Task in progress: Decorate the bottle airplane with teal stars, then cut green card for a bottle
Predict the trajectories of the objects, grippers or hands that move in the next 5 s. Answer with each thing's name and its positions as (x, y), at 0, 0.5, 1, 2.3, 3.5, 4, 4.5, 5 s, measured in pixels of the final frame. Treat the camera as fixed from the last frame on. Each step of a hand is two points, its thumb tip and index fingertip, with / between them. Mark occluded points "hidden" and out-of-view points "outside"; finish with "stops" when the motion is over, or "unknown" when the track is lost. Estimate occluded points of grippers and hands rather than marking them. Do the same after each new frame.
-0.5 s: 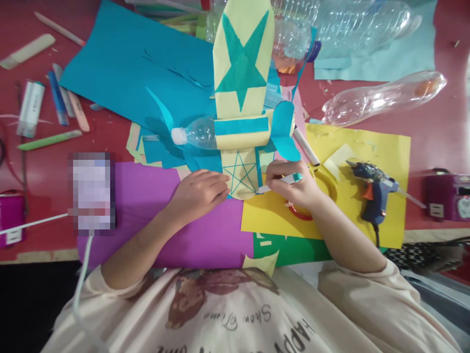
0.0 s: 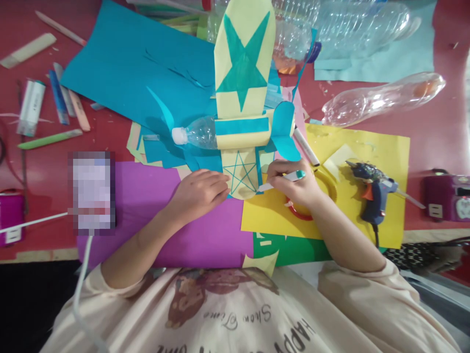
white marker with teal end: (284, 179) (268, 161) (265, 163) (267, 162) (266, 166) (266, 164) stops
right hand: (272, 179)/(279, 187) (254, 161)/(251, 158) (254, 163)/(251, 160) (256, 161)/(252, 159) (253, 167)/(252, 166) (253, 163)/(253, 162) stops

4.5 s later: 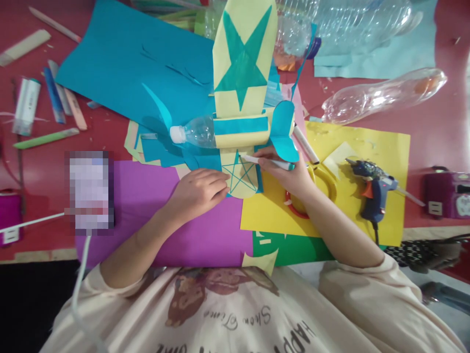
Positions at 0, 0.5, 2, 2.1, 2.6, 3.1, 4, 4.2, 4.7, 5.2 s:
white marker with teal end: (267, 162) (268, 161) (272, 165) (273, 162) (264, 171) (263, 177) (263, 177) (266, 170) (264, 177) (264, 177)
right hand: (253, 160)/(254, 159) (255, 159)/(254, 159) (258, 158)/(260, 162) (260, 157)/(260, 161) (251, 169)/(247, 171) (250, 175)/(246, 178) (250, 177)/(247, 181) (254, 169)/(250, 171) (253, 175)/(249, 180) (251, 175)/(247, 179)

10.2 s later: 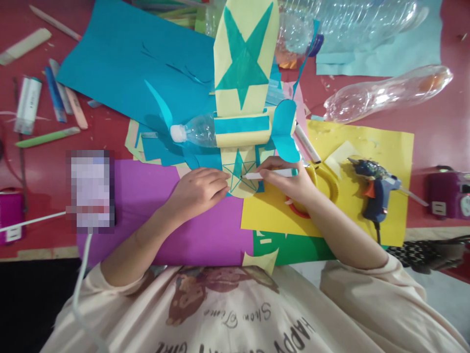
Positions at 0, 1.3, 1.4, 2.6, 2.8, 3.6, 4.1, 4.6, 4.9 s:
white marker with teal end: (270, 175) (272, 169) (271, 171) (272, 169) (271, 172) (273, 168) stops
right hand: (261, 171)/(257, 178) (261, 168)/(259, 173) (262, 171)/(260, 176) (261, 167)/(262, 172) (262, 169)/(262, 176) (263, 166)/(264, 172) (263, 161)/(264, 167) (263, 160)/(263, 167) (264, 163)/(266, 170)

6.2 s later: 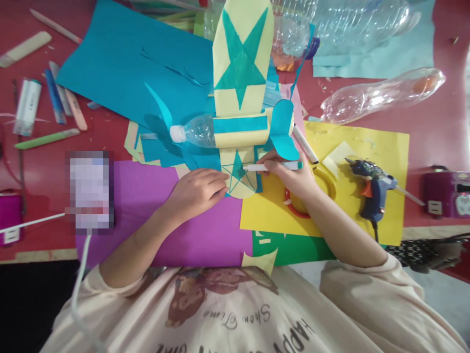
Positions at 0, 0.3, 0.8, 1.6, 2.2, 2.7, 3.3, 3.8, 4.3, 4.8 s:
white marker with teal end: (273, 167) (271, 165) (269, 171) (263, 182) (263, 175) (264, 182) stops
right hand: (258, 161)/(261, 167) (283, 142)/(255, 146) (246, 171)/(248, 170) (246, 185)/(248, 188) (246, 176)/(246, 176) (246, 186)/(249, 188) (244, 183)/(248, 186) stops

